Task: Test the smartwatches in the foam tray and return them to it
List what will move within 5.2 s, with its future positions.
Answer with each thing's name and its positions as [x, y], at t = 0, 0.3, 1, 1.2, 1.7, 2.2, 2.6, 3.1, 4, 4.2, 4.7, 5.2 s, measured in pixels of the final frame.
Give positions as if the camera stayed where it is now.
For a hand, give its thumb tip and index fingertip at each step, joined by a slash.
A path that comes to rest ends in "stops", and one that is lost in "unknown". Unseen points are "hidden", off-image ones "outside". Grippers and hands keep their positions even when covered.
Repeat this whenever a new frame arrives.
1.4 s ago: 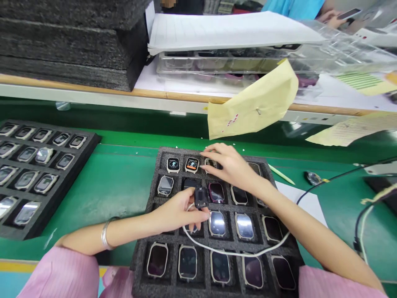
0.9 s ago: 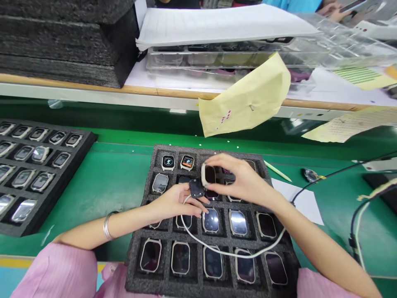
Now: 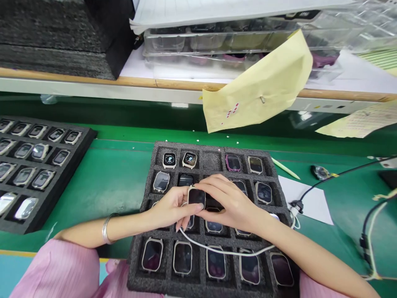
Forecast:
silver smartwatch: [197, 198] [197, 199] [212, 159] stops
purple smartwatch: [233, 163] [233, 163] [236, 163] [236, 163] [230, 192] [216, 198] [217, 204] [218, 207] [219, 213] [221, 221] [224, 240] [217, 208]
black charging dock with white cable: hidden hidden [202, 195] [207, 197] [215, 193] hidden hidden hidden hidden hidden hidden hidden
left hand: [206, 205]/[201, 202] [206, 205]/[200, 204] [213, 219]/[205, 204] [220, 220]/[212, 206] [230, 222]/[222, 204] [229, 205]/[217, 205] [226, 209]/[217, 209] [230, 212]/[219, 209] [232, 225]/[218, 215] [237, 234]/[221, 224] [231, 251]/[223, 245] [226, 220]/[221, 209]
right hand: [198, 205]/[193, 189] [198, 207]/[193, 190] [213, 168]/[211, 152] [231, 167]/[226, 156] [229, 197]/[226, 178] [215, 205]/[210, 186] [215, 212]/[212, 190] [217, 216]/[214, 193] [217, 224]/[214, 200] [222, 241]/[219, 207] [242, 255]/[218, 222] [217, 219]/[212, 194]

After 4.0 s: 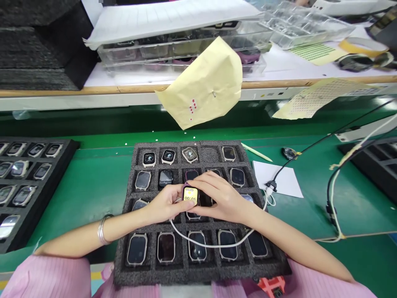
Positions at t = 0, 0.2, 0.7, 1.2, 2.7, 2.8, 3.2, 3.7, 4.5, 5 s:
purple smartwatch: [190, 195] [191, 201] [191, 214] [191, 192] [211, 153] stops
silver smartwatch: [229, 153] [229, 153] [229, 153] [229, 153] [204, 192] [205, 194] [202, 193] [203, 195] [231, 153] [231, 153]
silver smartwatch: [238, 176] [238, 176] [238, 176] [238, 176] [238, 176] [238, 176] [238, 176] [238, 177] [239, 178] [209, 196]
black charging dock with white cable: hidden hidden hidden hidden hidden hidden hidden hidden [205, 193] [200, 199]
left hand: [200, 203]/[193, 199] [202, 209]/[195, 206] [196, 223]/[195, 222] [197, 201]/[196, 194] [217, 199]/[210, 201] [217, 198]/[211, 202] [216, 197]/[212, 203] [216, 199]/[212, 206] [220, 208]/[216, 201] [217, 218]/[211, 203]
right hand: [190, 206]/[186, 185] [193, 219]/[188, 189] [202, 222]/[185, 200] [190, 202]/[185, 180] [204, 200]/[199, 184] [209, 204]/[201, 186] unknown

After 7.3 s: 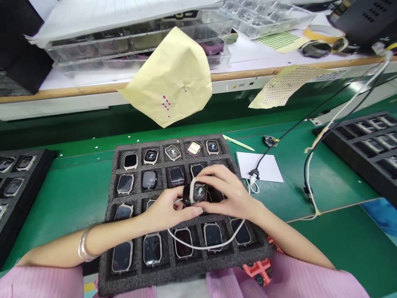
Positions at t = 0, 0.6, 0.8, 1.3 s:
silver smartwatch: [198, 191] [204, 179] [206, 175] [210, 167]
silver smartwatch: [197, 171] [197, 172] [196, 169] [170, 190]
black charging dock with white cable: [187, 195] [173, 191] [171, 188] hidden
left hand: [200, 208]/[198, 201] [179, 210]/[183, 195] [176, 209]/[181, 194] [177, 198]/[175, 196]
right hand: [199, 197]/[197, 179] [200, 179]/[196, 167] [197, 177]/[194, 165] [174, 194]/[166, 182]

